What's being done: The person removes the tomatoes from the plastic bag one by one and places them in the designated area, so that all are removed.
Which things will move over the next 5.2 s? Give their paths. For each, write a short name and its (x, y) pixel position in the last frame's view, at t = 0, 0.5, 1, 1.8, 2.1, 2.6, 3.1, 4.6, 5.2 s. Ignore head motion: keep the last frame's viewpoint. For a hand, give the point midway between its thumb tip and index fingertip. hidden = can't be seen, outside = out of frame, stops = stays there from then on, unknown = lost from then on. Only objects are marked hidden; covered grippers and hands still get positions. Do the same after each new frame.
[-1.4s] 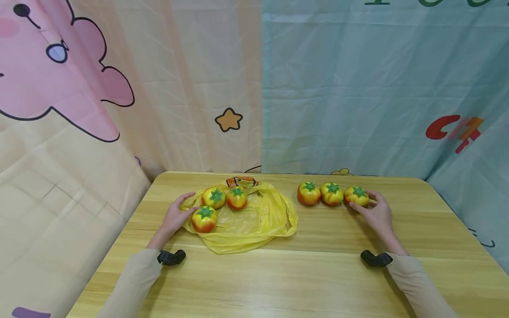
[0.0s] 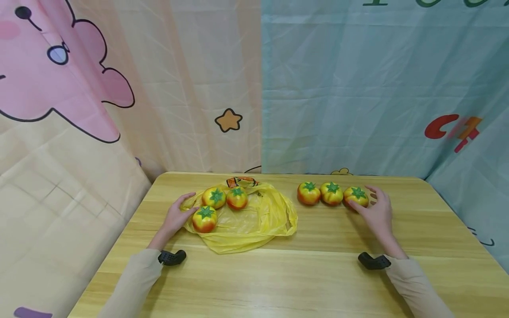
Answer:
right hand: (358, 194) (341, 190) (315, 188) (278, 191) (269, 191) (253, 192) (245, 192) (235, 196) (235, 197)

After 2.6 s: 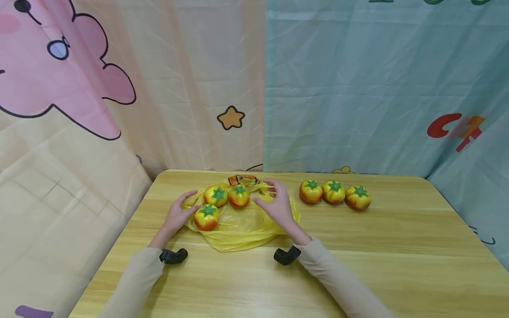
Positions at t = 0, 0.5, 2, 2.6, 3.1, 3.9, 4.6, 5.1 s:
yellow-red tomato: (239, 196) (239, 196) (240, 195) (240, 196) (240, 196) (240, 196) (246, 195) (250, 193)
right hand: (256, 190) (247, 190) (238, 195) (237, 195) (237, 196) (237, 196) (243, 194) (248, 193)

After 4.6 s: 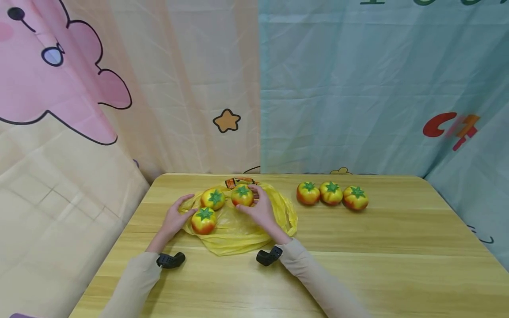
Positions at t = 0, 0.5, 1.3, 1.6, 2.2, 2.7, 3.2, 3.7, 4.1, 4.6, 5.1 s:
yellow-red tomato: (243, 197) (247, 195) (271, 198) (279, 199) (301, 202) (315, 209) (312, 214) stops
right hand: (240, 196) (245, 195) (268, 199) (277, 200) (301, 204) (315, 209) (312, 216) (310, 218) (312, 218) (316, 216) (316, 212)

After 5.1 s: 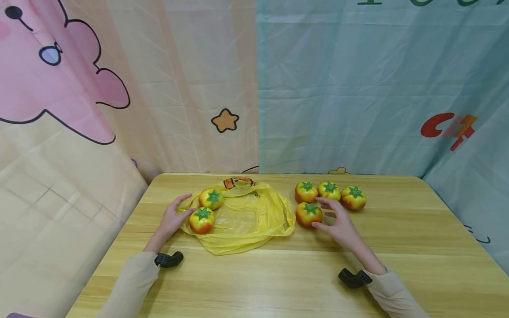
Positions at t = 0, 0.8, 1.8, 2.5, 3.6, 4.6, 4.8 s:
right hand: (314, 212) (296, 204) (256, 203) (229, 207) (205, 217) (200, 221) (199, 222)

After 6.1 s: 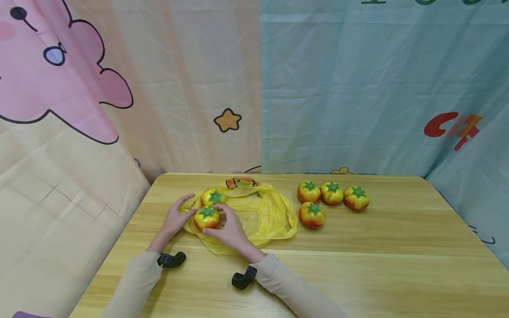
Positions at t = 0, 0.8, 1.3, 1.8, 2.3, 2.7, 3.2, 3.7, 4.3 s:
yellow-red tomato: (207, 218) (220, 212) (232, 205) (249, 201) (267, 200) (280, 201) (294, 202) (312, 200) (335, 200)
right hand: (204, 220) (218, 214) (231, 206) (248, 202) (266, 202) (279, 204) (294, 204) (314, 203) (336, 202)

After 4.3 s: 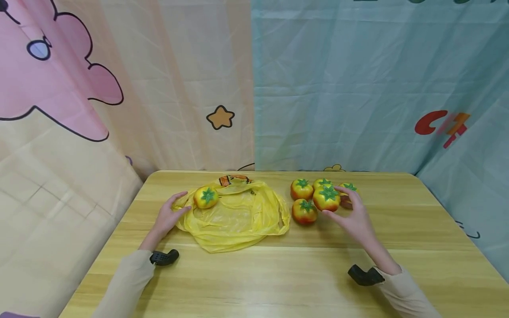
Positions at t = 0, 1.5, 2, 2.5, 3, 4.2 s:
yellow-red tomato: (327, 198) (331, 210) stops
right hand: (328, 200) (333, 212) (331, 213) (333, 212) (336, 210) (323, 195)

